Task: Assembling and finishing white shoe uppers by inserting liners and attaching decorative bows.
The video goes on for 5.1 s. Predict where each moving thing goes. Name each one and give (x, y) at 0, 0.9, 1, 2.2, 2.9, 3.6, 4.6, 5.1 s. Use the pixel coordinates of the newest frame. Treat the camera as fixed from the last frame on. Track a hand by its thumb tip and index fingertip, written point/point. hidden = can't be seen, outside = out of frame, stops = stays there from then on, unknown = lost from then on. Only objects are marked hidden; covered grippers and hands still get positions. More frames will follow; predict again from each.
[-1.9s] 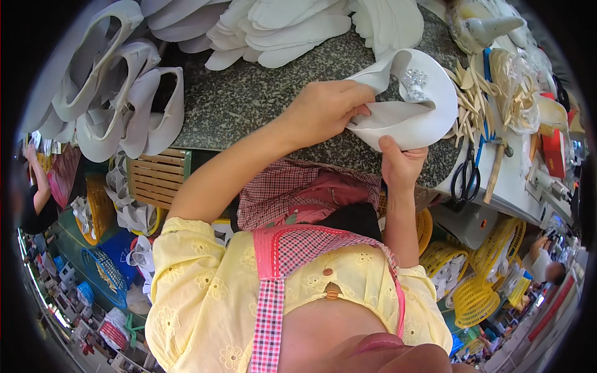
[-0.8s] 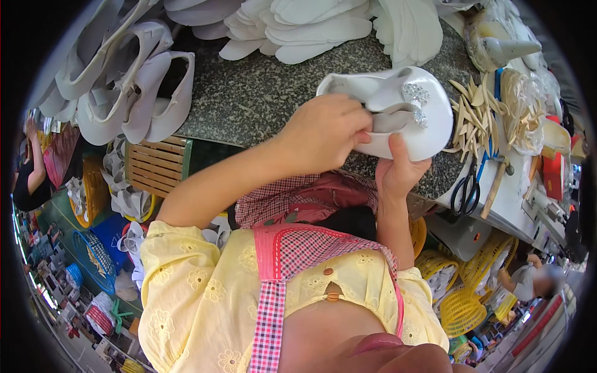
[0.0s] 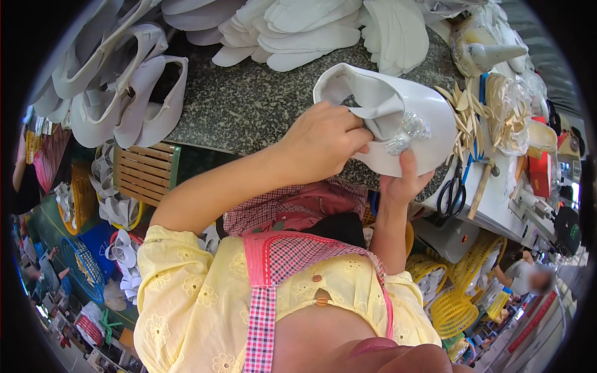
white shoe upper with glitter bow: (387, 119) (378, 115) (382, 114) (362, 126) (367, 131) (368, 134) (394, 108) (361, 96)
left hand: (358, 149)/(360, 140) (348, 150)/(366, 133) (353, 151)/(365, 134) (386, 110)/(376, 116) (390, 96)/(379, 99) (392, 104)/(380, 109) (387, 129)/(389, 116) (356, 143)/(362, 132)
right hand: (404, 148)/(416, 124) (406, 141)/(402, 124) (403, 146)/(395, 121) (402, 136)/(397, 109) (404, 132)/(396, 102) (401, 145)/(393, 107) (406, 137)/(414, 113) (383, 154)/(403, 146)

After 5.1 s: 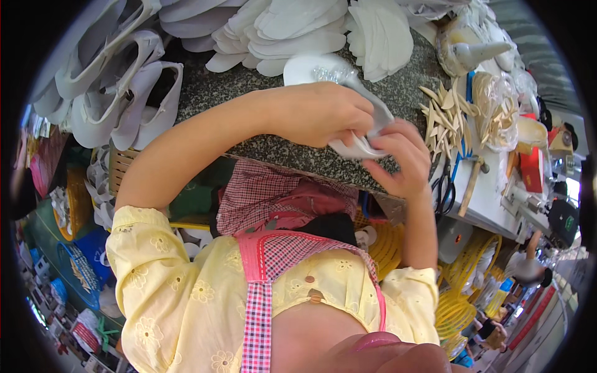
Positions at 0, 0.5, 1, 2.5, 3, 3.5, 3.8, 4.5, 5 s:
white shoe upper with glitter bow: (350, 98) (356, 125) (375, 126) (379, 113) (382, 109) (362, 81) (366, 67) (408, 96) (345, 100)
left hand: (346, 143)/(351, 132) (317, 140)/(333, 132) (331, 152)/(348, 143) (330, 139)/(339, 136) (332, 138)/(338, 135) (324, 100)/(339, 99) (322, 84)/(335, 84) (352, 127)/(371, 115) (326, 140)/(349, 121)
right hand: (372, 153)/(390, 145) (361, 160)/(360, 142) (372, 167)/(370, 143) (366, 160)/(370, 131) (368, 159)/(370, 134) (326, 109)/(337, 103) (321, 93)/(333, 89) (421, 99)/(403, 80) (352, 155)/(352, 133)

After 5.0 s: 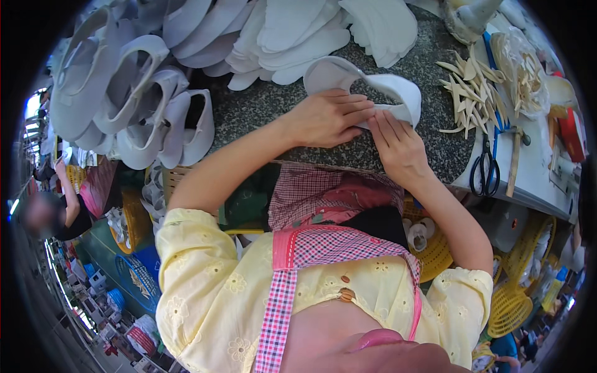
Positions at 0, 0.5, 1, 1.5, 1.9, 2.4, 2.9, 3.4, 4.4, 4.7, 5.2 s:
white shoe upper with glitter bow: (364, 91) (354, 83) (385, 122) (384, 122) (380, 121) (378, 123) (380, 125) (388, 118) (367, 104) (359, 102) (365, 105)
left hand: (355, 133)/(372, 111) (319, 136)/(332, 118) (347, 152)/(366, 138) (360, 157)/(367, 147) (365, 152)/(369, 141) (354, 147)/(364, 139) (346, 178)/(363, 146) (340, 150)/(354, 132) (326, 117)/(335, 109) (314, 108)/(329, 103) (319, 123)/(338, 110)
right hand: (384, 145)/(379, 123) (395, 127)/(388, 115) (408, 149)/(401, 133) (375, 166)/(383, 145) (378, 149)/(383, 141) (385, 158)/(378, 143) (405, 171)/(397, 157) (363, 153)/(370, 122) (335, 154)/(343, 137) (330, 154)/(339, 132) (334, 156)/(342, 137)

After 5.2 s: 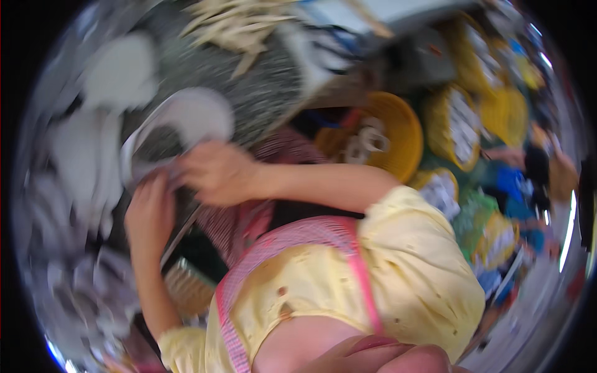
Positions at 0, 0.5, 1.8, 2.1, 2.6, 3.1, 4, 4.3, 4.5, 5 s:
white shoe upper with glitter bow: (177, 138) (187, 133) (177, 154) (177, 160) (176, 155) (175, 135) (188, 133) (190, 128) (196, 144) (195, 133)
left hand: (167, 192)/(164, 169) (179, 180)/(174, 167) (174, 199)/(168, 175) (182, 208)/(170, 178) (170, 208)/(169, 175) (174, 191)/(171, 171) (198, 190)/(195, 159) (205, 166)/(204, 146) (167, 177)/(163, 153) (157, 143)/(108, 97)
right hand: (204, 195)/(188, 180) (215, 189)/(193, 170) (201, 195)/(178, 176) (207, 198)/(181, 177) (235, 194)/(203, 173) (208, 181)/(192, 168) (267, 129)/(242, 109) (253, 109)/(240, 66) (257, 143)/(221, 114) (184, 136)/(177, 123)

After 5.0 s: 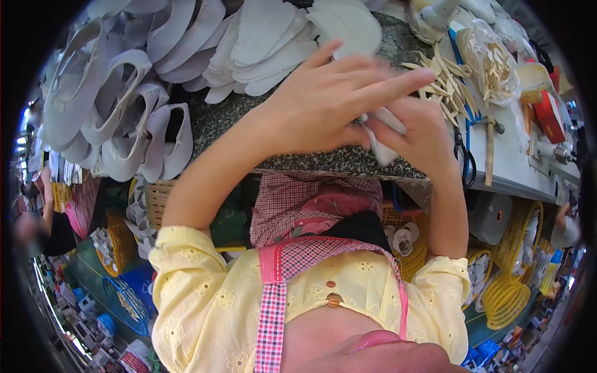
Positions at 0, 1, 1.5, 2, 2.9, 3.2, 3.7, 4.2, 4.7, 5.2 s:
white shoe upper with glitter bow: (382, 132) (338, 144) (339, 138) (340, 115) (338, 113) (362, 166) (408, 223) hidden hidden hidden
plain white shoe upper: (75, 84) (75, 84) (75, 84) (75, 84) (75, 84) (75, 84) (75, 84) (75, 84) (75, 84) (51, 91)
left hand: (356, 107)/(386, 54) (329, 199)/(354, 164) (298, 184)/(321, 163) (311, 152)/(318, 126) (305, 168)/(316, 147) (351, 156)/(337, 148) (371, 156)/(374, 142) (349, 163)/(349, 155) (173, 99)/(169, 89) unknown
right hand: (376, 125)/(378, 114) (372, 181)/(367, 156) (368, 173)/(361, 151) (362, 147)/(355, 139) (362, 142)/(353, 134) (377, 157)/(384, 152) (431, 227)/(427, 230) (381, 221)/(375, 195) (314, 133)/(314, 50) (144, 71)/(117, 62)

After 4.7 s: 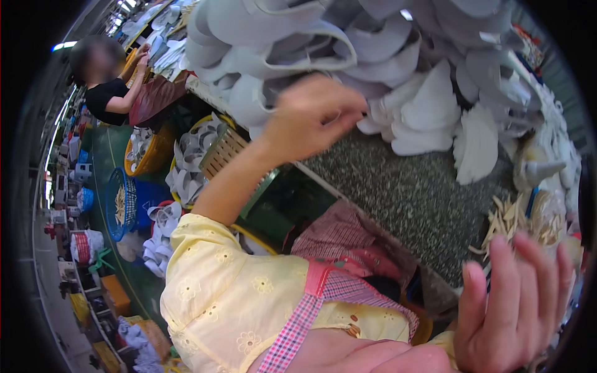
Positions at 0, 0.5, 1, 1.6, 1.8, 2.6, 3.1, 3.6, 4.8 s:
plain white shoe upper: (259, 17) outside (170, 6) (423, 180) (434, 217) (417, 191) (424, 193) stops
flat white liner piece: hidden hidden hidden hidden hidden hidden (475, 141) (469, 116) (435, 223)
left hand: (346, 113)/(350, 102) outside unknown
right hand: (467, 253)/(496, 219) (318, 56)/(304, 26) (277, 24)/outside (418, 203)/(427, 188) (457, 221)/(453, 212) (460, 228)/(470, 222) (470, 159)/(484, 148) (461, 123)/(470, 122) (458, 238)/(454, 234)

